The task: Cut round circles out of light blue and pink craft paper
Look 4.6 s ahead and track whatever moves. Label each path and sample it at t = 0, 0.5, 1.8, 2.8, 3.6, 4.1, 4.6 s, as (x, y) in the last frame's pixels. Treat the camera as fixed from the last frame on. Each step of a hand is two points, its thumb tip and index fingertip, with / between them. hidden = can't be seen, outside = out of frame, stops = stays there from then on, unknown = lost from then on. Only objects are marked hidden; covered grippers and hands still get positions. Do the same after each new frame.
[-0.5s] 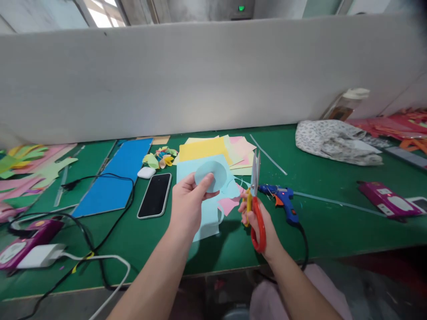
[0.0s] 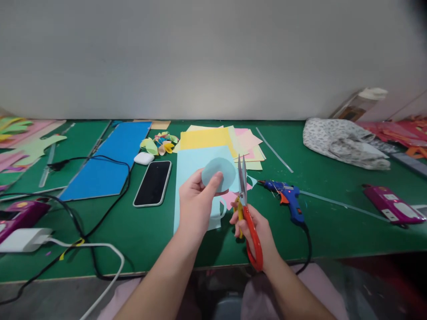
light blue paper circle: (219, 174) (224, 181) (229, 182) (228, 183) (227, 183) (226, 182) (223, 181)
left hand: (221, 174)/(220, 171) (228, 180)/(223, 171) (235, 182)/(230, 176) (234, 183)/(230, 179) (232, 183)/(229, 179) (232, 181)/(228, 175) (228, 181)/(221, 166)
right hand: (238, 216)/(231, 210) (253, 237)/(241, 192) (251, 246)/(238, 196) (252, 247)/(238, 194) unknown

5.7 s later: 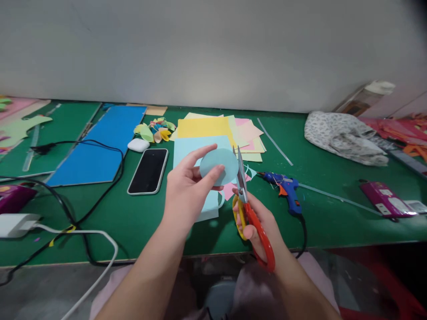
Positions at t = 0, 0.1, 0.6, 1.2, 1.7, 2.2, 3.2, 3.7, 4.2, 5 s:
light blue paper circle: (220, 167) (218, 167) (216, 165) (212, 164) (209, 163) (208, 162) (203, 160) (215, 171) (223, 177) (224, 177)
left hand: (224, 167)/(213, 146) (224, 167)/(213, 146) (220, 166)/(208, 144) (217, 163)/(205, 142) (213, 159)/(202, 141) (211, 158)/(200, 140) (204, 158)/(191, 138) (218, 168)/(205, 139) (226, 176)/(216, 148) (228, 175)/(217, 147)
right hand: (246, 234)/(232, 190) (246, 235)/(232, 190) (246, 236)/(231, 191) (245, 236)/(231, 195) (244, 238)/(228, 197) (244, 238)/(227, 198) (241, 240)/(227, 198) (257, 256)/(228, 195) (263, 253)/(231, 195) (264, 244)/(232, 194)

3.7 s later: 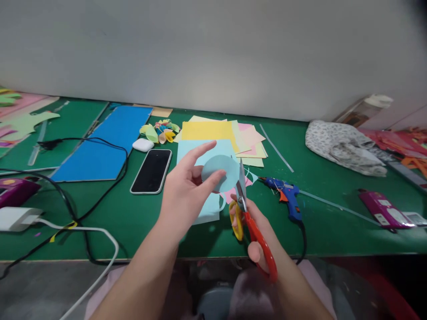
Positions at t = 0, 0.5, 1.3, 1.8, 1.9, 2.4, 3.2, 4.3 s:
light blue paper circle: (221, 173) (228, 180) (229, 180) (226, 178) (226, 178) (223, 176) (218, 173) (216, 169)
scissors with red and yellow handles: (244, 207) (249, 202) (250, 201) (248, 202) (248, 202) (247, 202) (244, 203) (256, 169)
left hand: (224, 171)/(212, 142) (231, 179)/(222, 151) (233, 178)/(223, 151) (231, 175)/(220, 148) (231, 175)/(219, 148) (227, 173)/(214, 146) (221, 171)/(206, 144) (194, 177)/(216, 175)
right hand: (260, 259)/(231, 198) (267, 256)/(234, 198) (268, 246)/(235, 197) (266, 247)/(234, 197) (266, 247)/(234, 196) (264, 248)/(233, 197) (259, 251)/(232, 203) (236, 183)/(247, 166)

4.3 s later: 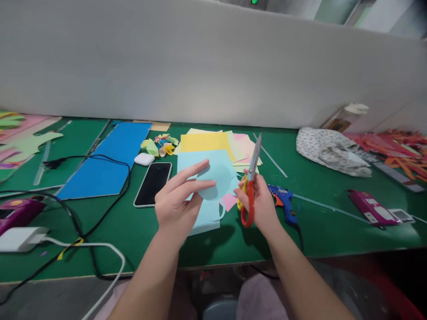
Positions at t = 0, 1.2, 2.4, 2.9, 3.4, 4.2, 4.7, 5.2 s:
light blue paper circle: (215, 180) (222, 185) (222, 191) (231, 191) (232, 191) (200, 172) (199, 172) (217, 179)
scissors with red and yellow handles: (251, 178) (258, 185) (257, 187) (268, 189) (270, 189) (234, 203) stops
left hand: (196, 188)/(216, 186) (228, 180)/(224, 180) (228, 192)/(219, 164) (237, 197)/(229, 173) (236, 191)/(228, 175) (204, 172)/(201, 171) (203, 172)/(200, 171) (222, 180)/(219, 176)
right hand: (234, 191)/(243, 175) (239, 194)/(242, 189) (241, 196)/(236, 196) (242, 196)/(248, 188) (242, 197)/(249, 189) (218, 218)/(224, 211) (223, 223)/(226, 191) (235, 229)/(227, 194)

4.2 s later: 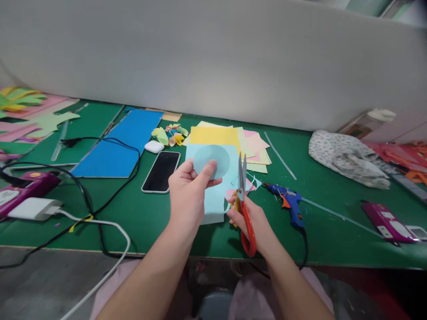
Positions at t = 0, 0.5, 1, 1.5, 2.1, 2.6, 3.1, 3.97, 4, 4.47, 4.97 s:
light blue paper circle: (211, 162) (210, 162) (228, 172) (233, 175) (231, 174) (228, 173) (226, 171) (221, 167) (220, 167) (217, 166) (215, 165)
left hand: (216, 162)/(212, 161) (215, 162)/(212, 161) (233, 172)/(230, 169) (238, 175)/(235, 173) (238, 174)/(233, 171) (234, 171)/(228, 166) (231, 170)/(224, 162) (224, 166)/(215, 157) (224, 166)/(215, 157) (220, 165)/(210, 154) (218, 163)/(208, 151)
right hand: (224, 211)/(230, 206) (230, 216)/(234, 185) (243, 223)/(235, 188) (246, 221)/(235, 192) (245, 221)/(234, 190) (246, 222)/(233, 193) (243, 219)/(232, 197) (239, 220)/(230, 202) (239, 220)/(230, 202) (239, 221)/(229, 203) (238, 223)/(230, 205)

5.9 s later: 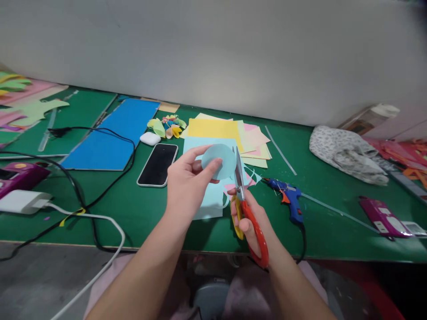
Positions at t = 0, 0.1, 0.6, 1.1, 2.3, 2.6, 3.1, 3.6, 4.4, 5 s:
light blue paper circle: (219, 162) (220, 163) (219, 162) (217, 161) (211, 159) (210, 159) (209, 159) (237, 177) (252, 186) (231, 168)
scissors with red and yellow handles: (241, 197) (242, 197) (242, 197) (241, 197) (239, 198) (239, 198) (241, 197) (259, 185) (289, 185) (257, 192)
left hand: (221, 159)/(214, 148) (224, 161)/(216, 149) (223, 160)/(215, 145) (219, 159)/(212, 143) (214, 155)/(204, 140) (212, 155)/(203, 139) (210, 154)/(202, 139) (230, 179)/(234, 178) (257, 189)/(245, 164) (236, 171)/(228, 157)
right hand: (245, 223)/(229, 193) (246, 223)/(229, 193) (244, 222)/(228, 197) (240, 219)/(228, 198) (239, 222)/(229, 204) (239, 224)/(230, 205) (242, 219)/(230, 201) (257, 189)/(244, 186) (264, 189)/(273, 177) (256, 221)/(243, 183)

